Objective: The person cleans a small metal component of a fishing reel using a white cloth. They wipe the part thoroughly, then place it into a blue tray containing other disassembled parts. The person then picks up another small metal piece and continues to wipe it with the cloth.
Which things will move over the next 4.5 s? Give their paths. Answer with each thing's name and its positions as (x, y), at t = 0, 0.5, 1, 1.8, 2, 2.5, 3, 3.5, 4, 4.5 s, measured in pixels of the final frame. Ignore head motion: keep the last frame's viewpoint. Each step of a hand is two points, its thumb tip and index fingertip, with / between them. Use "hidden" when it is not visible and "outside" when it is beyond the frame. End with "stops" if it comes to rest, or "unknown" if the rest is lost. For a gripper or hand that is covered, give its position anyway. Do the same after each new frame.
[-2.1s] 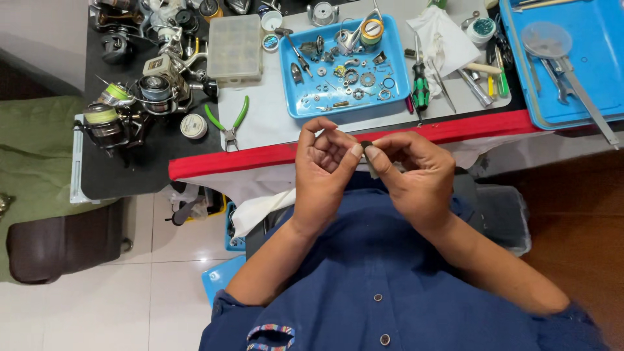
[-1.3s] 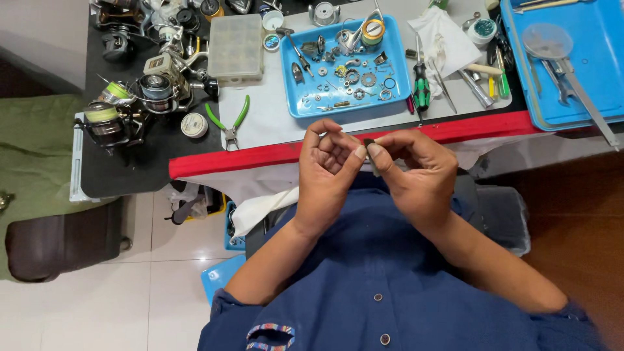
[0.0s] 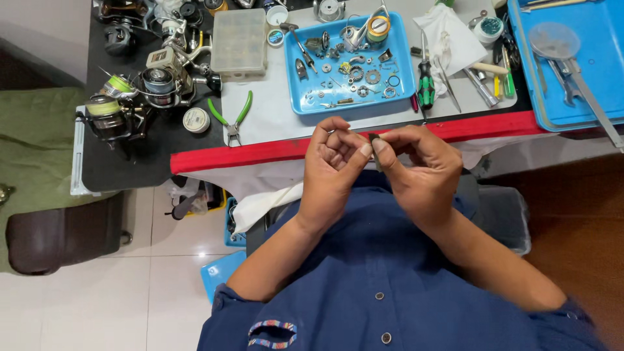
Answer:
small dark piece of sandpaper: (375, 146) (375, 148) (375, 149) (376, 148) (373, 150) (374, 151) (373, 151) (373, 150) (400, 145) (384, 152)
right hand: (376, 139)/(382, 139) (374, 142)/(382, 141) (373, 144)/(381, 145) (374, 142)/(381, 144) (373, 145)/(381, 146) (375, 145)/(384, 146) (375, 146)/(382, 147) (372, 145)/(382, 146) (405, 130)/(410, 130) (384, 143)/(389, 134)

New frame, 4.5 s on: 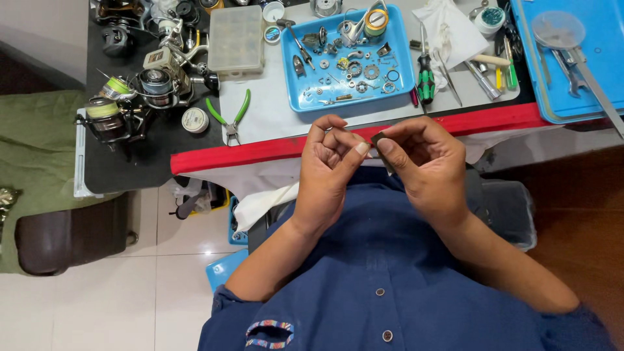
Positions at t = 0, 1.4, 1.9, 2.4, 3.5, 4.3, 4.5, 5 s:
small dark piece of sandpaper: (381, 149) (384, 143) (372, 142) stops
right hand: (381, 140)/(386, 131) (380, 132)/(383, 126) (370, 140)/(378, 138) stops

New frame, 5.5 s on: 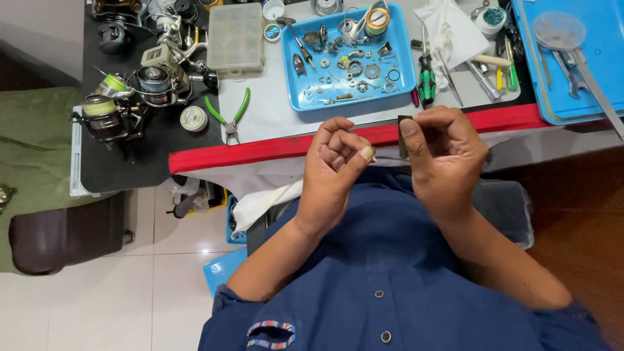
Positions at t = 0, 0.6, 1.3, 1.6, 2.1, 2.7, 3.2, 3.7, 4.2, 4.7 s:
small dark piece of sandpaper: (403, 136) (382, 140) (389, 143) (389, 142) (382, 147) (375, 153) (374, 143) (373, 139) stops
left hand: (370, 151)/(349, 122) (368, 153)/(351, 123) (362, 149)/(348, 114) (365, 152)/(349, 117) (361, 148)/(340, 120) (363, 146)/(335, 121) (366, 149)/(346, 128) stops
right hand: (409, 118)/(414, 122) (371, 154)/(371, 143) (373, 151)/(380, 142) (371, 146)/(377, 148) (366, 152)/(373, 148) (376, 141)/(381, 139) (374, 144)/(381, 145) (373, 141)/(381, 141) (372, 139)/(380, 143) (368, 138)/(379, 142)

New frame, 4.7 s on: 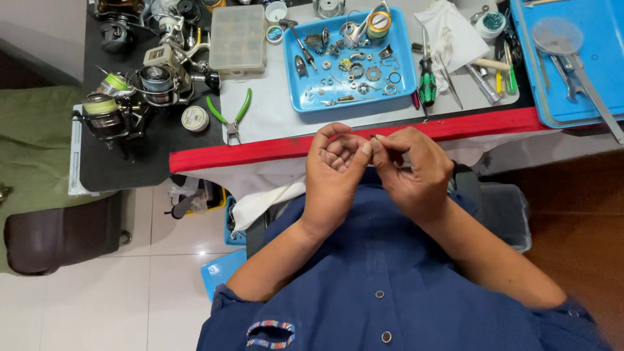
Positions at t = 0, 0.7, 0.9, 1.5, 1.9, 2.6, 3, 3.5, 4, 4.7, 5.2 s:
small dark piece of sandpaper: (373, 137) (371, 140) (372, 138) (391, 133) (385, 149) (380, 144) (375, 150) (373, 154) hidden hidden hidden
right hand: (371, 138)/(382, 142) (368, 142)/(378, 146) (369, 139)/(377, 143) (395, 119)/(401, 122) (384, 131)/(391, 133) (376, 145)/(379, 139) (370, 146)/(375, 126) (369, 145)/(377, 145) (372, 138)/(380, 142) stops

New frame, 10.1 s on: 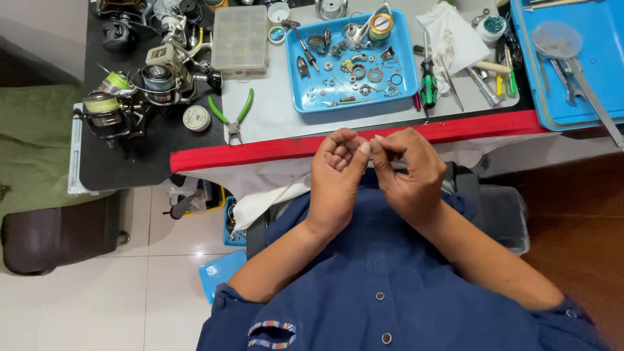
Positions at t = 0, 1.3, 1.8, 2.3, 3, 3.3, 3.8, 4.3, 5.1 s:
small dark piece of sandpaper: hidden hidden hidden hidden hidden hidden (399, 141) (377, 155) hidden
tiny metal reel part: hidden hidden hidden hidden hidden hidden (368, 144) (349, 151) (366, 145)
left hand: (364, 144)/(355, 133) (367, 144)/(358, 133) (365, 144)/(356, 132) (365, 145)/(355, 132) (367, 145)/(358, 131) (365, 144)/(356, 132) (363, 144)/(353, 130) (345, 138)/(330, 129) (360, 144)/(346, 135)
right hand: (373, 138)/(379, 143) (374, 134)/(381, 141) (372, 139)/(380, 144) (373, 139)/(379, 144) (375, 138)/(381, 144) (374, 140)/(381, 145) (406, 122)/(411, 128) (378, 137)/(382, 134) (368, 146)/(371, 136)

